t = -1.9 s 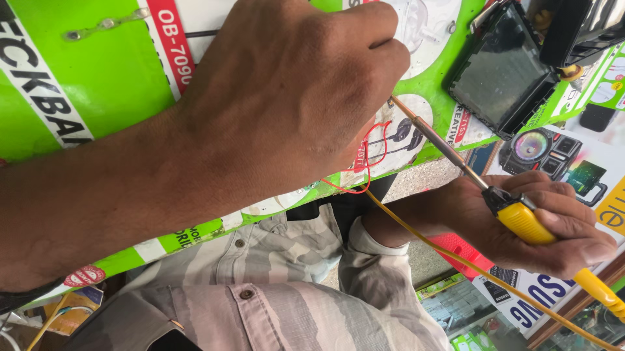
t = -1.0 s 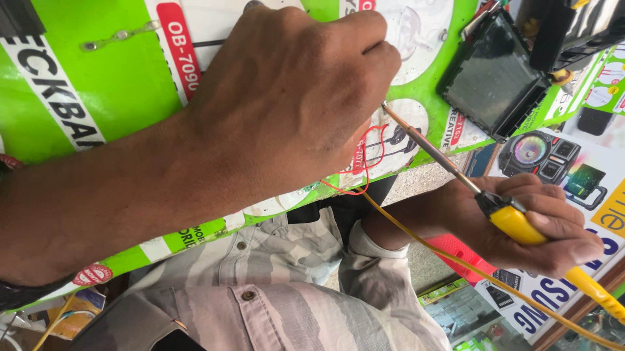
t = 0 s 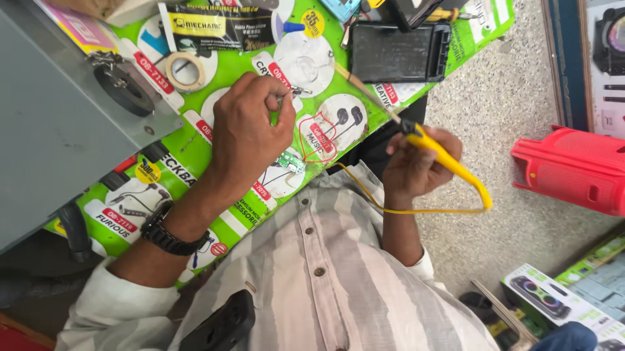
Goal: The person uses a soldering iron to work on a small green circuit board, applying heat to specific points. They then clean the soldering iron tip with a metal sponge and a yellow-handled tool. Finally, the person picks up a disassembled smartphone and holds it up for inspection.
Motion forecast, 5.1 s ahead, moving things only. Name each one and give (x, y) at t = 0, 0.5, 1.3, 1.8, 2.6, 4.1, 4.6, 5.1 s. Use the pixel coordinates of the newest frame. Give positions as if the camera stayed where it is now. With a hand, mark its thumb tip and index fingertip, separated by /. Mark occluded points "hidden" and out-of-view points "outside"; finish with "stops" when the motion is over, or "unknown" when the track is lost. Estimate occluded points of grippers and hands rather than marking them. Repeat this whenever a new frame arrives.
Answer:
yellow soldering iron: (418, 137) (400, 126) (397, 122) (395, 123) (513, 149) (494, 146) (502, 151) (456, 175)
small green circuit board with wires: (290, 162) (290, 162) (290, 162) (290, 162) (278, 152) (325, 217) (324, 223) (325, 201)
left hand: (286, 100)/(281, 97) (287, 100)/(278, 96) (284, 96)/(273, 97) (284, 97)/(274, 99) (272, 92)/(260, 87) (292, 166)/(307, 153) (300, 165)/(307, 147) (269, 120)/(283, 115)
right hand: (437, 149)/(437, 129) (433, 120)/(416, 119) (426, 113)/(417, 117) (423, 112)/(425, 116) (545, 153)/(512, 149) (520, 148)/(495, 147) (531, 159)/(503, 150) (435, 215)/(435, 188)

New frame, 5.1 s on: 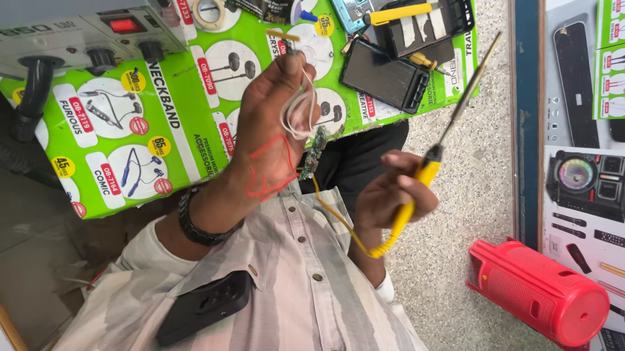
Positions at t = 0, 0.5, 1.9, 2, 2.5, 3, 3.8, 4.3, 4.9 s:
yellow soldering iron: (427, 172) (366, 165) (402, 177) (400, 166) (400, 142) (414, 145) (411, 165) (416, 168) (444, 163)
small green circuit board with wires: (313, 153) (315, 156) (356, 145) (351, 142) (338, 148) (355, 152) (344, 156) (351, 159) (302, 99)
left hand: (292, 63)/(303, 68) (303, 65)/(314, 77) (333, 153)/(334, 142) (330, 145)/(332, 134) (341, 168)/(338, 137) (244, 118)/(266, 113) (317, 151)/(323, 143) (326, 160)/(331, 153) (285, 123)/(294, 108)
right hand: (401, 202)/(407, 182) (290, 193)/(345, 178) (346, 139)/(377, 169) (347, 142)/(380, 166) (364, 148)/(386, 161) (387, 139)/(412, 154) (375, 154)/(394, 172) (383, 151)/(398, 172) (432, 149)/(437, 162)

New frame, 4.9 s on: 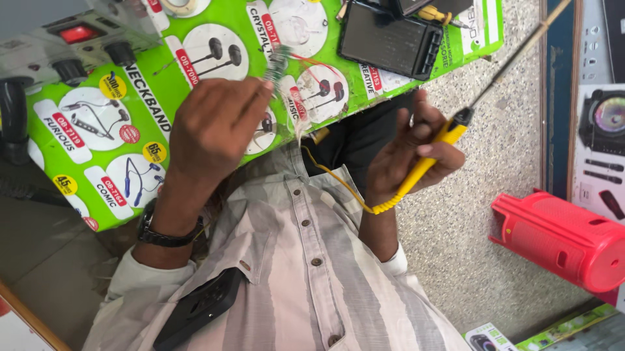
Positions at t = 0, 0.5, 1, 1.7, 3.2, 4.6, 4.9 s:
yellow soldering iron: (451, 132) (446, 122) (413, 82) (377, 52) (400, 60) (399, 72) (399, 72)
small green circuit board with wires: (275, 70) (260, 64) (250, 69) (250, 59) (251, 60) stops
left hand: (261, 102)/(267, 83) (254, 116)/(246, 50) (254, 101)/(240, 45) (262, 88)/(231, 39) (265, 89)/(232, 40) (261, 86)/(237, 52) (260, 88)/(236, 51)
right hand: (436, 117)/(443, 131) (444, 142)/(460, 114) (420, 93)/(427, 73) (403, 31)/(396, 59) (440, 47)/(411, 53) (429, 44)/(414, 63) (429, 43)/(414, 64)

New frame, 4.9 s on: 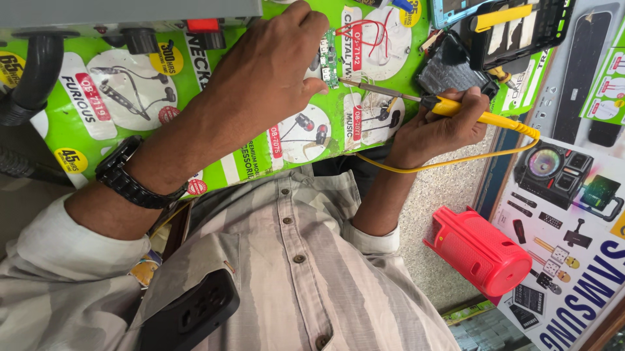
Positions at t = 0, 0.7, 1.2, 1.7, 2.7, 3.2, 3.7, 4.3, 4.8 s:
yellow soldering iron: (445, 106) (450, 104) (443, 102) (443, 100) (470, 130) (452, 124) (444, 121) (471, 134) (477, 132)
small green circuit board with wires: (328, 60) (328, 63) (327, 63) (326, 62) (326, 69) (328, 69) (329, 69) (333, 66) (356, 47)
left hand: (321, 90)/(312, 45) (322, 92)/(321, 35) (322, 91)/(318, 39) (319, 89)/(318, 35) (320, 87)/(303, 60) (318, 89)/(304, 60) (319, 86)/(302, 63) (313, 71)/(294, 71) (341, 51)/(328, 52)
right hand: (482, 89)/(463, 103) (486, 90)/(466, 98) (478, 84)/(460, 99) (478, 81)/(458, 98) (505, 132)/(484, 130) (451, 118)/(482, 118) (441, 109)/(471, 117) (492, 142)/(509, 126) (515, 130)/(486, 132)

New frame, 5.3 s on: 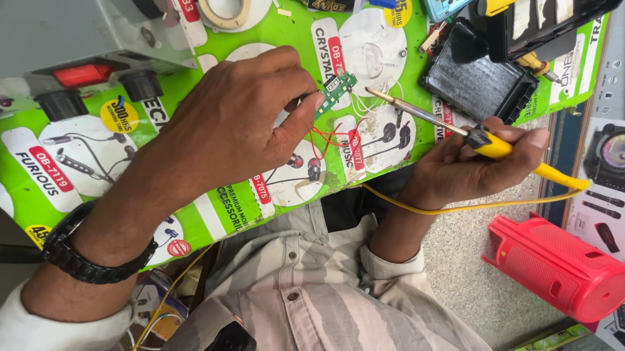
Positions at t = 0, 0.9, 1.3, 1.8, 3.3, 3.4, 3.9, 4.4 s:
yellow soldering iron: (492, 146) (483, 142) (476, 140) (476, 143) (502, 154) (511, 152) (511, 148) (508, 152)
small green circuit board with wires: (332, 93) (314, 95) (311, 101) (305, 103) (284, 123) (283, 127) (295, 154) (294, 157)
left hand: (315, 105)/(300, 103) (310, 115)/(306, 78) (304, 113)/(306, 95) (293, 108)/(288, 105) (287, 122)/(277, 72) (273, 116)/(296, 57) (308, 123)/(293, 92) (324, 120)/(293, 74)
right hand: (543, 147)/(510, 141) (538, 141)/(506, 130) (493, 129)/(533, 127) (479, 131)/(522, 130) (550, 168)/(529, 146) (554, 162)/(522, 149) (560, 164)/(531, 140) (556, 168)/(528, 150)

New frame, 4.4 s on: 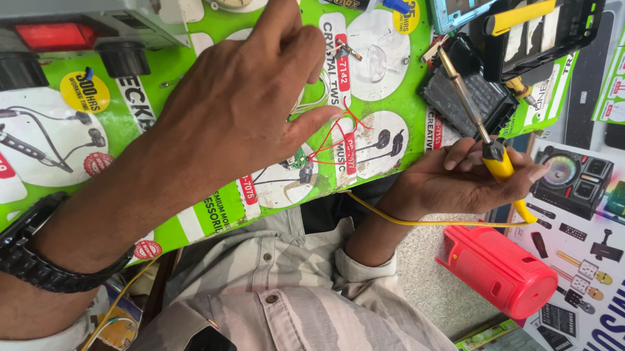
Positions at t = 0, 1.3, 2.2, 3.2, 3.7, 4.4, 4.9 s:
yellow soldering iron: (498, 164) (502, 165) (432, 147) (417, 127) (418, 133) (412, 138) (409, 138)
small green circuit board with wires: (298, 158) (307, 168) hidden hidden hidden hidden hidden
left hand: (332, 121)/(304, 69) (324, 128)/(336, 108) (343, 126)/(345, 115) (345, 133)/(359, 116) (344, 137)/(357, 124) (352, 141)/(357, 127) (334, 148)/(344, 129)
right hand: (542, 183)/(516, 163) (545, 192)/(516, 164) (358, 144)/(405, 164) (365, 128)/(394, 151) (367, 132)/(402, 158) (360, 137)/(395, 163) (352, 135)/(386, 169)

